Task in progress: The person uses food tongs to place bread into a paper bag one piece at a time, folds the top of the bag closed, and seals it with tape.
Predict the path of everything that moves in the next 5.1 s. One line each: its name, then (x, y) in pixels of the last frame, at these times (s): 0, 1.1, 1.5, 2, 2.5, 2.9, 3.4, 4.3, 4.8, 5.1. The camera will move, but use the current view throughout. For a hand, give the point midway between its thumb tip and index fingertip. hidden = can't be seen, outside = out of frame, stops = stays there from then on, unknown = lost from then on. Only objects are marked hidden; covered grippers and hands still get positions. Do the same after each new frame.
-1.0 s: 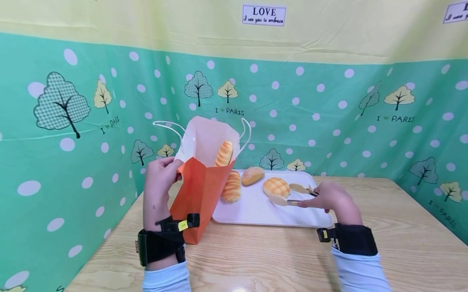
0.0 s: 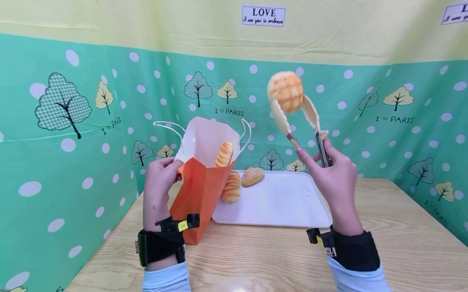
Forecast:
food tongs with cream tips: (303, 131) (242, 149) (255, 146) (287, 162) (246, 201) (264, 204) (267, 202) (275, 202) (274, 200) (276, 179)
ridged striped bread roll: (232, 187) (232, 187) (232, 187) (232, 187) (232, 187) (241, 194) (248, 195) (253, 195) (250, 191) (254, 164)
left hand: (178, 161) (176, 160) (172, 162) (165, 165) (167, 164) stops
right hand: (306, 146) (249, 163) (263, 157) (287, 168) (251, 211) (271, 212) (275, 213) (282, 213) (282, 209) (282, 186)

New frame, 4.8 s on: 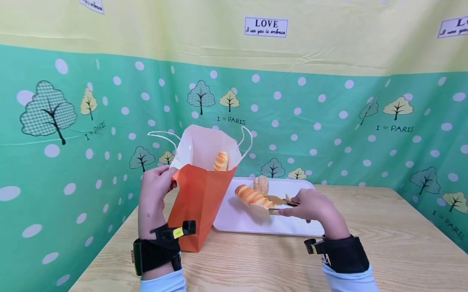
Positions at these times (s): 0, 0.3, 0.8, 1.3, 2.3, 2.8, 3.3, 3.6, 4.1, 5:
food tongs with cream tips: (278, 207) (280, 186) (287, 146) (241, 160) (245, 162) (274, 147) (280, 171) (276, 197) (293, 205) (287, 201)
ridged striped bread roll: (253, 198) (257, 171) (269, 109) (214, 126) (224, 168) stops
small oval bread roll: (261, 185) (261, 185) (261, 185) (261, 185) (261, 185) (261, 185) (261, 185) (261, 185) (274, 201) (275, 199)
right hand: (286, 216) (286, 193) (290, 160) (250, 172) (253, 174) (280, 161) (284, 182) (280, 205) (299, 212) (293, 212)

